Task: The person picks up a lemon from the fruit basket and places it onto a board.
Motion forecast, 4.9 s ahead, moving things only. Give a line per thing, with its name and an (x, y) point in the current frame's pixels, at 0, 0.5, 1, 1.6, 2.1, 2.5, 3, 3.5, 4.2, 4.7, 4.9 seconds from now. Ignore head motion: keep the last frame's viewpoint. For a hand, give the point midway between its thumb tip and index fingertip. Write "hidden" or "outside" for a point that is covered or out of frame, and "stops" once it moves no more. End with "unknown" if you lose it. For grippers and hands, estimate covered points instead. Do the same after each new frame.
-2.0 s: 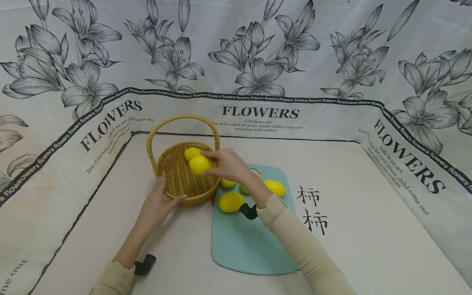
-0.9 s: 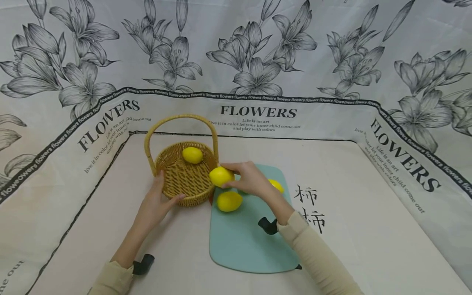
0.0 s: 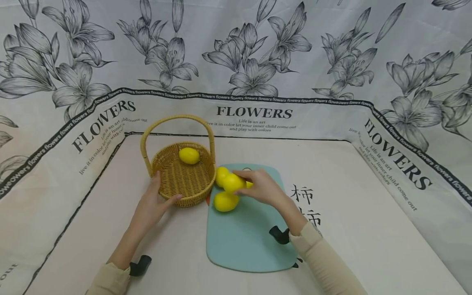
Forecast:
yellow lemon: (234, 184) (241, 187) (251, 196) (255, 206) (254, 207) (251, 208) (251, 208) stops
right hand: (241, 183) (249, 187) (257, 195) (260, 205) (259, 206) (257, 206) (257, 207) (256, 204) (242, 184) (228, 174) (222, 170)

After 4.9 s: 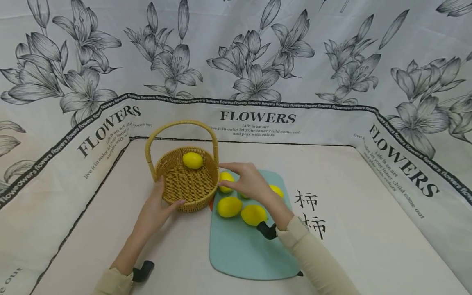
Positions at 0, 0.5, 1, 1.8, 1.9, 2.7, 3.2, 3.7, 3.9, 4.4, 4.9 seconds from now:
right hand: (225, 175) (215, 169) (207, 165) (197, 156) (196, 154) (188, 148) (189, 148) (187, 147) (189, 149) (194, 152) (196, 158)

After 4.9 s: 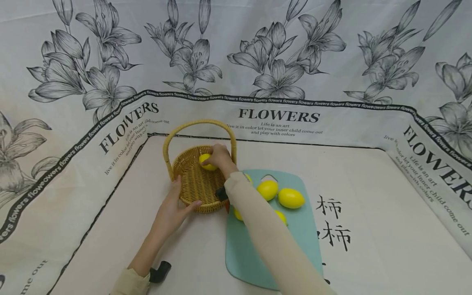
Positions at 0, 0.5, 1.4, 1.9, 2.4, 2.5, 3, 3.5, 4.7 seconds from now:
yellow lemon: (209, 161) (209, 163) (210, 160) (210, 156) (209, 156) (209, 156) (206, 158) (207, 156) (221, 155)
right hand: (213, 157) (213, 159) (214, 157) (214, 155) (214, 153) (214, 153) (211, 155) (212, 154) (225, 154)

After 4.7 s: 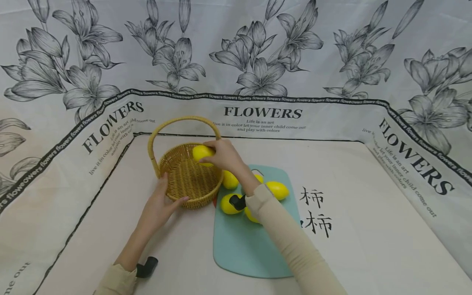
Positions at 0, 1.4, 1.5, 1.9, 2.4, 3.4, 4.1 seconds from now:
yellow lemon: (203, 153) (216, 161) (217, 163) (225, 167) (234, 172) (263, 184) (281, 203)
right hand: (209, 152) (222, 159) (223, 160) (230, 165) (240, 170) (268, 183) (286, 201)

